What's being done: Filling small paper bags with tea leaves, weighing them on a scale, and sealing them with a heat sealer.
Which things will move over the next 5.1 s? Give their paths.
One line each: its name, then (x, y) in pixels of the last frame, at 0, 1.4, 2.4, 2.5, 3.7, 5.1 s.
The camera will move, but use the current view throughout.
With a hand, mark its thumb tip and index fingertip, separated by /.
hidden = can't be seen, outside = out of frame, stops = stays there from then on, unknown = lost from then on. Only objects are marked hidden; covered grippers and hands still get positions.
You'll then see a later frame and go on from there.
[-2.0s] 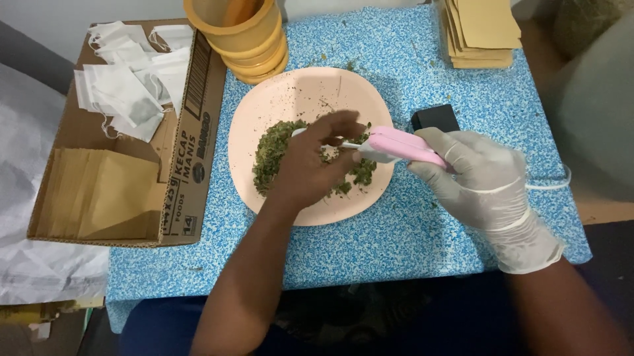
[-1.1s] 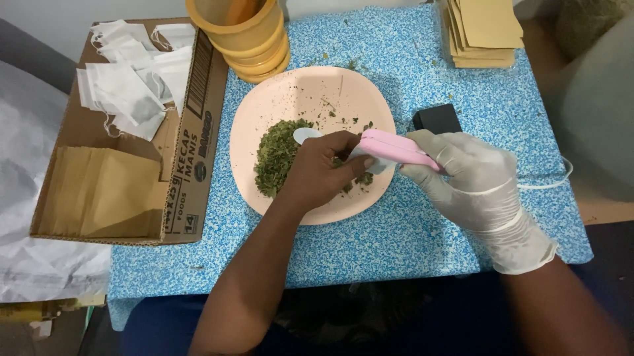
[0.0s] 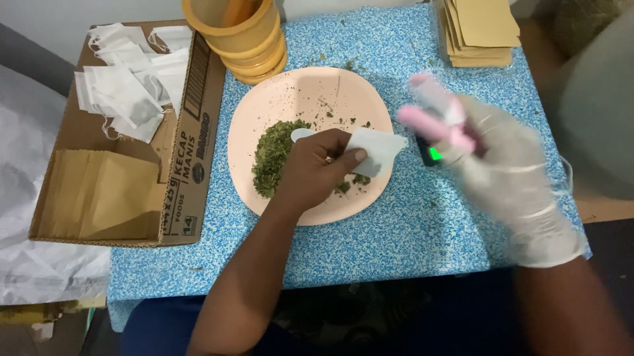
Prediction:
pink heat sealer: (446, 124) (501, 130) stops
white filled tea bag: (374, 152) (329, 207) (332, 216) stops
brown paper pouch: (487, 20) (487, 20) (487, 20) (487, 20) (303, 100) (323, 108)
left hand: (362, 153)/(360, 158) (320, 212)/(317, 206) (305, 115)/(306, 106) (311, 101)/(312, 91) (281, 107)/(244, 66) (319, 127)/(312, 78)
right hand: (436, 123)/(434, 102) (339, 189)/(337, 160) (469, 69)/(471, 47) (492, 54)/(490, 29) (337, 103)/(330, 72) (321, 128)/(332, 110)

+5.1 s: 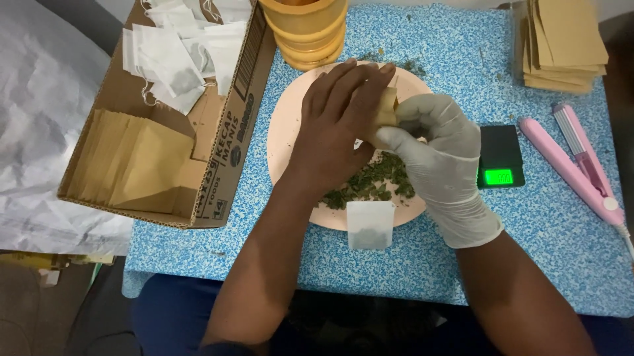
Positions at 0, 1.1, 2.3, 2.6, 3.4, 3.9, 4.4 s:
brown paper pouch: (381, 109) (381, 130) (378, 127) (379, 136) (375, 154) (352, 132) (344, 135)
left hand: (373, 128)/(386, 77) (366, 160)/(398, 90) (341, 123)/(365, 104) (343, 120)/(364, 108) (383, 196)/(401, 110) (354, 160)/(369, 102) (352, 162)/(362, 112)
right hand: (380, 131)/(397, 114) (412, 112)/(406, 118) (384, 134)/(396, 123) (383, 133)/(378, 122) (389, 125)/(402, 154) (377, 133)/(379, 150) (363, 142)/(363, 153)

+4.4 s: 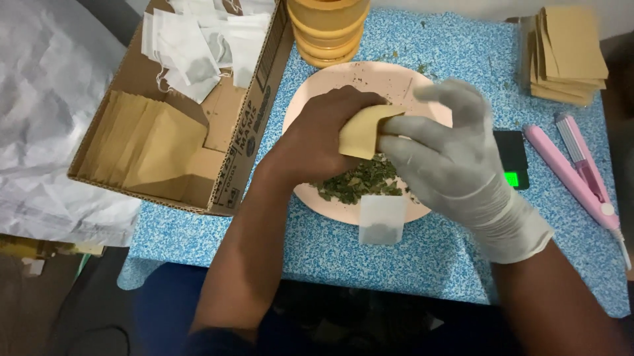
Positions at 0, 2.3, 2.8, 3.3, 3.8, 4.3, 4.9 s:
white filled tea bag: (381, 220) (381, 220) (381, 220) (381, 220) (381, 220) (381, 220) (451, 159)
brown paper pouch: (365, 131) (386, 123) (383, 123) (373, 147) (356, 138) (359, 138) (374, 134)
left hand: (372, 156)/(385, 108) (319, 128)/(351, 100) (309, 120)/(332, 75) (384, 189)/(399, 100) (363, 164)/(378, 115) (354, 165)/(375, 111) (366, 159)/(382, 101)
right hand: (390, 135)/(388, 146) (431, 132)/(388, 132) (442, 130)/(399, 130) (443, 153)/(398, 163) (403, 153)/(381, 154) (387, 213)/(373, 183) (471, 155)/(473, 135)

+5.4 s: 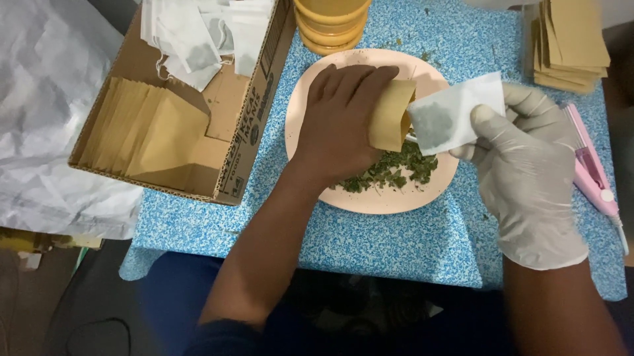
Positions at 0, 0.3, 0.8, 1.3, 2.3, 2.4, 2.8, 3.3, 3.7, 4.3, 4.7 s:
white filled tea bag: (457, 114) (450, 108) (440, 106) (433, 108) (424, 108) (424, 109) hidden hidden hidden hidden hidden
brown paper pouch: (387, 115) (395, 115) (393, 113) (394, 113) (398, 118) (398, 120) (402, 126) (405, 130) (391, 124) (392, 144) (393, 154)
left hand: (382, 140)/(392, 75) (383, 136)/(394, 73) (382, 132)/(388, 72) (385, 134)/(388, 72) (387, 140)/(396, 78) (385, 145)/(398, 79) (389, 154)/(407, 84) (390, 159)/(412, 88) (394, 162)/(409, 83) (398, 174)/(429, 108) (394, 177)/(434, 128)
right hand: (474, 112)/(478, 92) (464, 108)/(471, 91) (454, 104)/(459, 90) (433, 117)/(451, 98) (422, 119)/(440, 105) (419, 122)/(437, 105) (418, 132)/(433, 96) (412, 130)/(421, 94) (439, 125)/(437, 114) (397, 145)/(415, 147) (404, 152)/(404, 154)

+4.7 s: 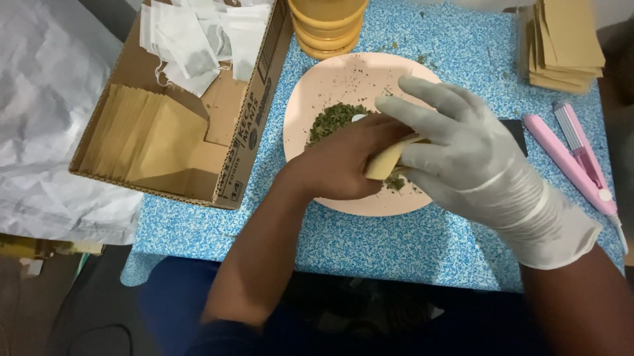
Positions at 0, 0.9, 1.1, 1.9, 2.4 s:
left hand: (390, 180)/(429, 131) (387, 180)/(425, 128) (388, 180)/(425, 125) (384, 180)/(424, 127) (382, 179)/(422, 118)
right hand: (399, 155)/(399, 158) (410, 157)/(422, 165) (410, 167)/(429, 173) (409, 166)/(404, 137) (415, 165)/(432, 169)

